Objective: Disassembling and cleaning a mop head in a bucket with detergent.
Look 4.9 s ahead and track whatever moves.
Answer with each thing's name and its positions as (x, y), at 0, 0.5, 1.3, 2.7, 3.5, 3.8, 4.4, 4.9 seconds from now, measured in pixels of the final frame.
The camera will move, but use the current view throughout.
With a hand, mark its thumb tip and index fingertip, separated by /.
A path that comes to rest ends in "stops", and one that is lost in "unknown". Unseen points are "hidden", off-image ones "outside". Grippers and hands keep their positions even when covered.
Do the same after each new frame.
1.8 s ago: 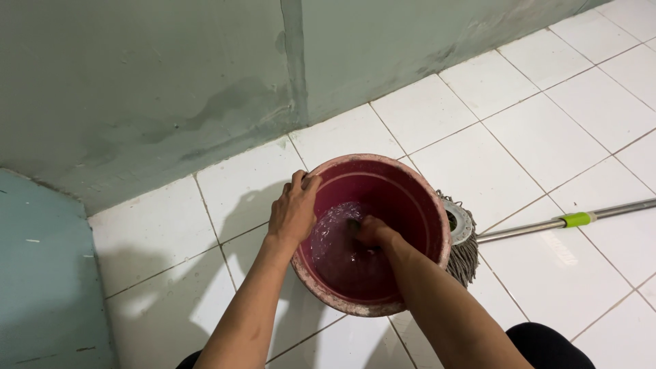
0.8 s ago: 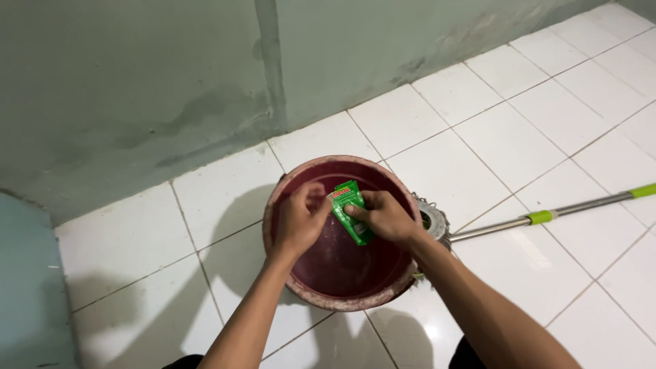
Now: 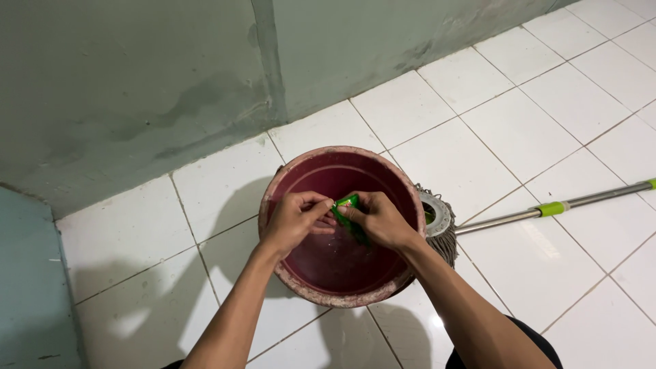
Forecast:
green detergent sachet: (352, 217) (353, 222) (348, 222) (333, 212) (343, 200) (340, 199) (340, 198) (335, 201)
left hand: (329, 203)/(336, 205) (329, 206)/(335, 211) (331, 207)/(335, 208) (328, 205)/(325, 196) (326, 199)/(324, 191) (325, 198)/(324, 194) (324, 201)/(327, 203) (322, 201)/(326, 204)
right hand: (341, 209)/(339, 214) (340, 208)/(341, 217) (336, 207)/(336, 210) (338, 203)/(340, 200) (343, 207)/(345, 200) (349, 211)/(347, 202) (349, 218)/(337, 205) (341, 220)/(333, 199)

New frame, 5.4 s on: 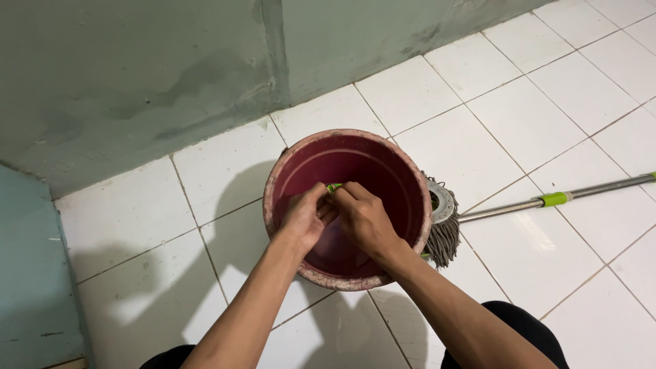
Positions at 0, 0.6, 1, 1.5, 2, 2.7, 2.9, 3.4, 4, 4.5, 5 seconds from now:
green detergent sachet: (333, 190) (332, 192) (333, 192) (334, 195) (335, 183) (330, 182) (332, 204) (333, 218) (336, 221) (341, 225) (329, 180)
left hand: (324, 183)/(329, 186) (323, 189)/(323, 185) (328, 192)/(327, 187) (328, 201)/(326, 195) (326, 190)/(322, 195) (306, 175)/(307, 175) (299, 183)/(294, 171) (308, 187)/(299, 175) (310, 188)/(300, 174) (313, 187)/(302, 173) (311, 199)/(310, 181)
right hand: (346, 209)/(334, 196) (345, 213)/(332, 201) (340, 198)/(338, 190) (339, 197)/(339, 192) (333, 207)/(339, 164) (325, 201)/(334, 169) (330, 213)/(332, 188) (324, 228)/(326, 210) (327, 225)/(330, 205) (319, 219)/(324, 199) (322, 198)/(327, 167)

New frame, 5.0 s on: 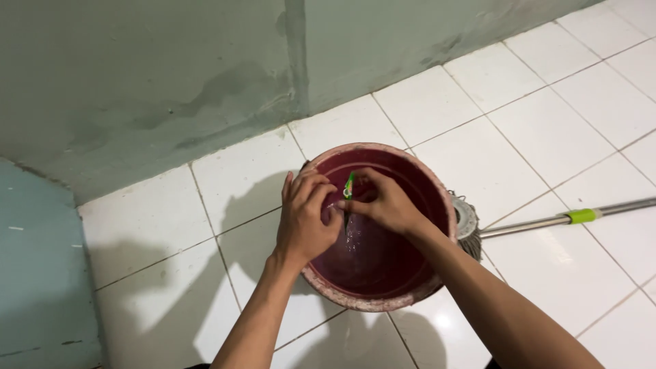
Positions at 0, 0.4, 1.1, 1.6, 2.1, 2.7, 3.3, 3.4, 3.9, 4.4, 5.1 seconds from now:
green detergent sachet: (350, 192) (353, 223) (336, 215) (365, 205) (381, 200) (401, 223) (397, 239) (393, 235) (375, 221) (374, 216) (375, 211)
left hand: (332, 209)/(331, 191) (320, 204)/(320, 188) (322, 201)/(320, 188) (315, 197)/(317, 183) (314, 200)/(318, 186) (321, 200)/(322, 188) (327, 197)/(324, 190) (328, 197)/(324, 191) (332, 199)/(326, 195) (342, 207)/(336, 200) (348, 215)/(346, 207)
right hand: (343, 208)/(348, 179) (342, 222)/(351, 198) (334, 222)/(332, 197) (355, 209)/(362, 176) (361, 202)/(373, 170) (380, 216)/(381, 202) (382, 221)/(371, 212) (380, 221)/(372, 215) (380, 220)/(378, 217) (387, 215)/(388, 221) (387, 217)/(390, 218)

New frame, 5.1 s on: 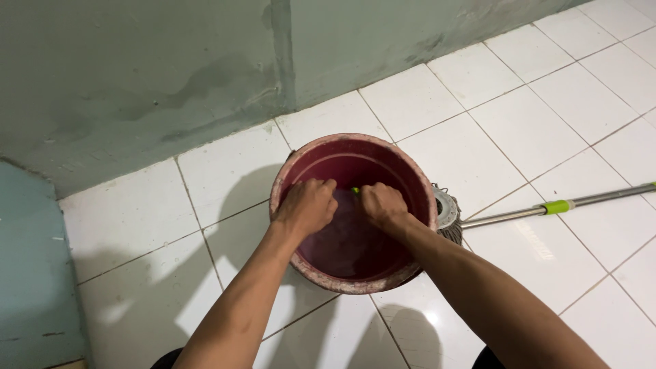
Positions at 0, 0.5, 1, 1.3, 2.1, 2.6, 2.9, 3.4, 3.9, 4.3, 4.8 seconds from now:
green detergent sachet: (356, 192) (383, 218) stops
grey string mop head with white ring: (446, 213) (446, 213) (419, 239) (441, 204) (481, 186) (481, 183) (484, 186) (487, 193) (483, 183) (467, 191) (456, 195)
metal mop handle with green disc and grips: (557, 207) (557, 207) (557, 207) (557, 207) (557, 207) (557, 207) (557, 207) (557, 207) (557, 207) (557, 207) (530, 186)
left hand: (330, 199)/(328, 192) (362, 174)/(358, 172) (448, 185)/(447, 181) (434, 170)/(434, 165) (450, 167)/(448, 172) (442, 159)/(443, 169) (444, 162)/(440, 168) (409, 156)/(384, 170) (453, 166)/(433, 168) (386, 173)/(383, 177) (346, 219)/(330, 222)
right hand: (368, 202)/(371, 203) (372, 188)/(364, 188) (409, 232)/(401, 215) (435, 184)/(439, 188) (487, 173)/(512, 157) (479, 187)/(487, 170) (507, 176)/(512, 171) (525, 182)/(495, 187) (488, 180)/(486, 176) (493, 175)/(475, 197) (487, 180)/(464, 203)

